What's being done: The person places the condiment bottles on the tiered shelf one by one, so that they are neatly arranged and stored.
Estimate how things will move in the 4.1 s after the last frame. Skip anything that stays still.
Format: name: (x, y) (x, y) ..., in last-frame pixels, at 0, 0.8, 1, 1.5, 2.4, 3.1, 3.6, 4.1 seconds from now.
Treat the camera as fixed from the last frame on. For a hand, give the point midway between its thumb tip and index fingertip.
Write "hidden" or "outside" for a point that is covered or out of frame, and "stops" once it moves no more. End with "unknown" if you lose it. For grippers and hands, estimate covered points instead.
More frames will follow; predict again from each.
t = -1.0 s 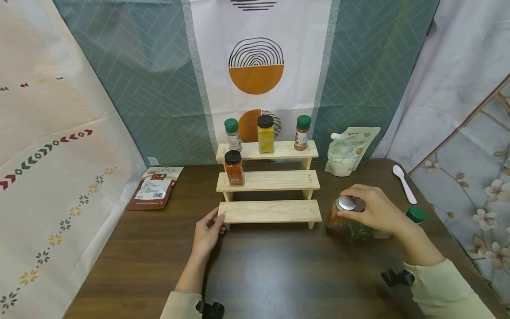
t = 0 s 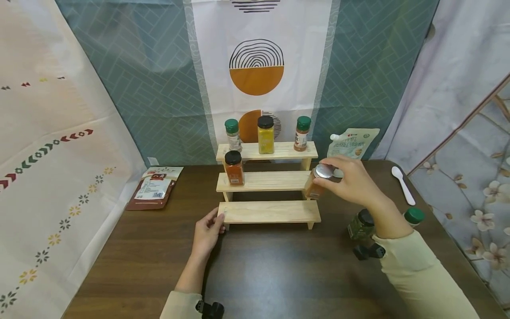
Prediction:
silver-capped jar of orange-brown spice: (317, 182) (290, 170) (283, 169) (269, 168) stops
right hand: (316, 173) (284, 162) (277, 162) (261, 160) (260, 157) (294, 162) (314, 172) (330, 179)

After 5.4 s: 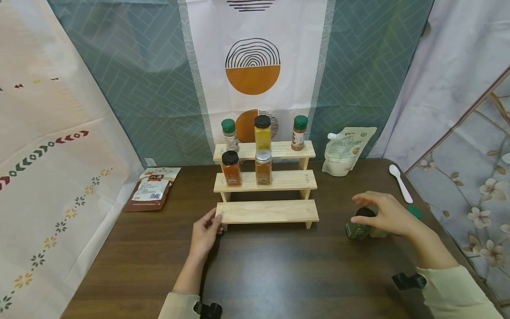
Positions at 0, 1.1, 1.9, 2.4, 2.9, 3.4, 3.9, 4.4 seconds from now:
black-capped jar of green herbs: (359, 225) (356, 217) (341, 185) (326, 174) (313, 168) (303, 167) stops
right hand: (350, 211) (355, 211) (340, 177) (326, 164) (311, 159) (299, 156) (304, 157) (326, 172)

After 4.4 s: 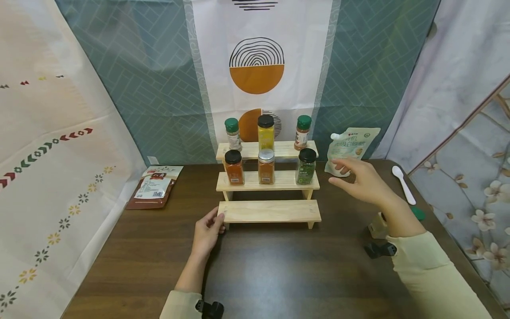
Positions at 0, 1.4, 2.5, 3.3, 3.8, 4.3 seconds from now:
black-capped jar of beige powder: (379, 226) (379, 226) (379, 222) (353, 207) (333, 204) (312, 203)
right hand: (329, 172) (377, 211) (378, 216) (352, 202) (331, 197) (309, 196)

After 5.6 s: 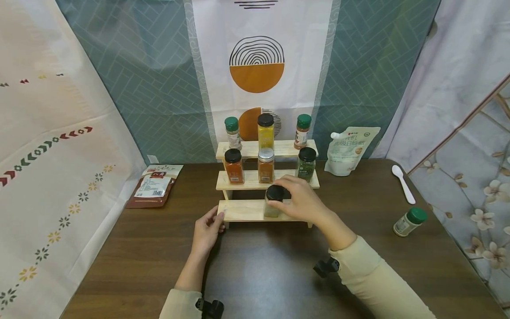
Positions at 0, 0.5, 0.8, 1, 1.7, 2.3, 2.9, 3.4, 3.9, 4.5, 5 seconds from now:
black-capped jar of beige powder: (273, 201) (260, 201) (253, 201) (250, 201) stops
right hand: (266, 195) (252, 194) (244, 194) (241, 194) (253, 192) (289, 195) (330, 192) (365, 195) (395, 201) (408, 215) (406, 213)

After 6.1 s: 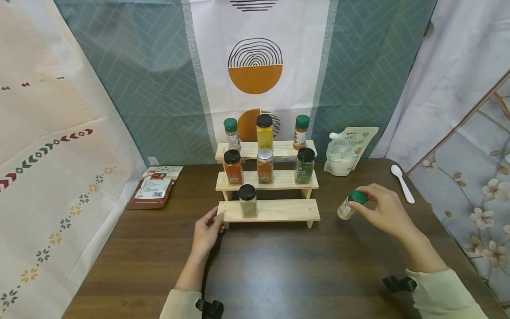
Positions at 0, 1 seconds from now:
green-capped bottle of pale seasoning: (351, 205) (302, 201)
right hand: (351, 200) (300, 196)

